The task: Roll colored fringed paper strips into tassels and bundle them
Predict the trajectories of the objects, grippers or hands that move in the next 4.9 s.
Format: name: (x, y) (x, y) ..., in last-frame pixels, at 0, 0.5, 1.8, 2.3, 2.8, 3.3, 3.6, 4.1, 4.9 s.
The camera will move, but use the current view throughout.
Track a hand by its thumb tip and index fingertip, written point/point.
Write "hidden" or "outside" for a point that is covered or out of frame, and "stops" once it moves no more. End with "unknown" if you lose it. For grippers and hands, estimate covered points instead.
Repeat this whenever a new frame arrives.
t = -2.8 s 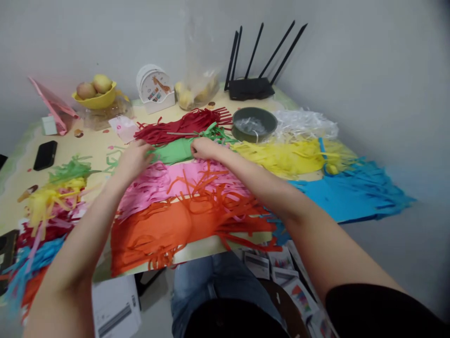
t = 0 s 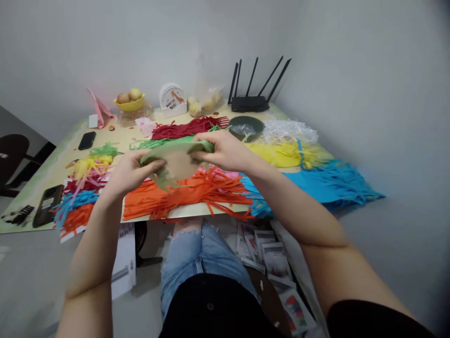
green fringed paper sheet: (174, 150) (186, 170) (190, 175) (190, 167) (192, 166) (197, 172) (198, 170) (191, 169) (193, 178)
left hand: (163, 163)/(161, 168) (154, 174)/(162, 178) (187, 184)/(169, 183) (175, 183)/(167, 177) (178, 181)/(179, 161) (199, 174)/(182, 178) (193, 177)/(167, 173) (176, 172)/(174, 170) (179, 186)/(168, 192)
right hand: (194, 155)/(190, 155) (216, 164)/(209, 168) (202, 174)/(209, 176) (210, 165)/(217, 166) (210, 166)/(217, 165) (207, 170)/(217, 170) (209, 167)/(220, 168) (209, 169)/(205, 165) (208, 176)/(215, 179)

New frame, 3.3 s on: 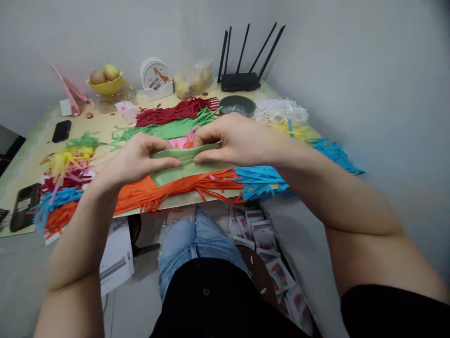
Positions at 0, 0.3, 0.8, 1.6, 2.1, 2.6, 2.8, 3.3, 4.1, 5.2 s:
green fringed paper sheet: (183, 161) (184, 160) (176, 159) (178, 169) (179, 172) (175, 172) (176, 174) (178, 176) (179, 178) (176, 158)
left hand: (184, 164)/(166, 170) (177, 168)/(148, 166) (157, 164)/(156, 162) (164, 179)/(151, 187) (165, 177)/(162, 175) (158, 179)/(163, 182) (163, 181)/(157, 191) (166, 181)/(164, 181) (170, 186)/(171, 182) (172, 161)/(175, 159)
right hand: (193, 159)/(204, 159) (195, 155)/(208, 156) (194, 158)/(190, 154) (194, 166)/(202, 168) (193, 168)/(193, 167) (194, 168)/(187, 170) (190, 173)/(185, 171) (191, 176)/(186, 169) (198, 182)/(188, 187) (179, 159)/(176, 158)

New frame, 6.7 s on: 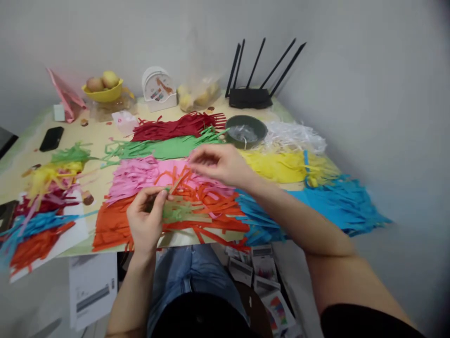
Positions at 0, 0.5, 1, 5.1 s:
green fringed paper sheet: (172, 207) (137, 239) (122, 259) (87, 139)
left hand: (166, 191)/(166, 193) (153, 221)/(155, 220) (139, 237)/(139, 237) unknown
right hand: (195, 160)/(194, 157) (149, 224)/(156, 218) (130, 249)/(143, 232) (241, 126)/(244, 121)

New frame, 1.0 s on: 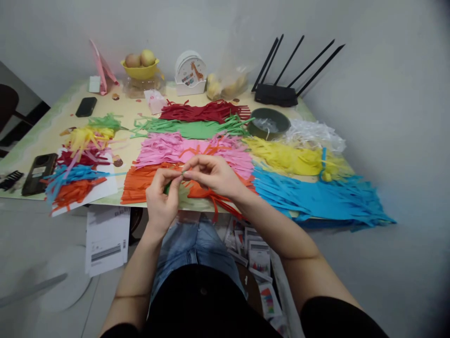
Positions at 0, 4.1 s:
green fringed paper sheet: (171, 186) (128, 103)
right hand: (180, 177)/(182, 175) (265, 116)/(268, 112)

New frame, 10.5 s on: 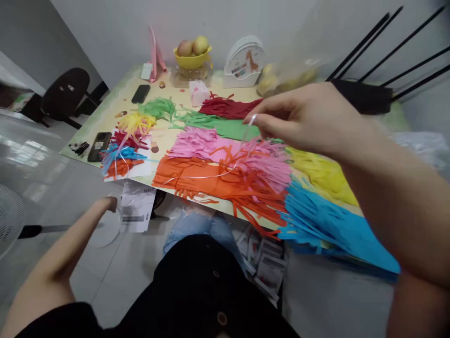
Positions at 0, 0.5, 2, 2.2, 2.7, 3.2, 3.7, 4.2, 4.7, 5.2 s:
thin white ribbon: (218, 175) (231, 156) (238, 144) (248, 141) (221, 156) (213, 161) (211, 164) (188, 179) (187, 180) (192, 170)
left hand: (132, 190)/(128, 188) (261, 132)/(243, 143) (262, 116)/(251, 126) (270, 117)/(255, 132) (234, 138)/(222, 149) (220, 148)/(217, 154) (215, 141)/(212, 149) (184, 155)/(187, 151) (179, 169)/(180, 175) (137, 165)/(140, 168)
right hand: (249, 124)/(250, 131) (282, 113)/(267, 120) (310, 93)/(307, 97) (266, 115)/(265, 118) (241, 128)/(238, 134) (233, 132)/(229, 139) (212, 155)/(214, 161) (191, 163)/(187, 167) (183, 155)/(187, 161) (193, 155)/(194, 159)

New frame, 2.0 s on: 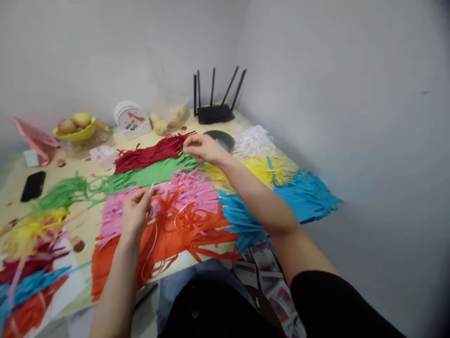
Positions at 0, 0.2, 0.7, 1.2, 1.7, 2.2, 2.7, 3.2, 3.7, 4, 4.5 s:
thin white ribbon: (156, 218) (154, 228) (136, 260) (134, 268) (136, 267) (122, 297) (122, 298) (125, 276) (127, 275) (119, 285) (117, 286)
orange paper tassel: (30, 310) (30, 310) (30, 310) (30, 310) (30, 310) (30, 310) (30, 310) outside outside outside (97, 287)
left hand: (158, 190)/(158, 195) (157, 201)/(159, 208) (137, 237)/(138, 244) (134, 246)/(136, 252) (121, 249)/(130, 247) (96, 284)/(106, 262) (108, 287)/(117, 285) (59, 302)/(68, 298) outside (17, 312)/(12, 305) (100, 266)/(99, 258)
right hand: (184, 150)/(185, 151) (152, 201)/(158, 195) (139, 222)/(142, 225) (134, 231)/(138, 231) (132, 255)/(140, 255) (119, 269)/(118, 274) (96, 282)/(111, 275) (115, 261)/(124, 257) (117, 259)/(128, 253) (105, 271)/(115, 266) (107, 270)/(109, 272)

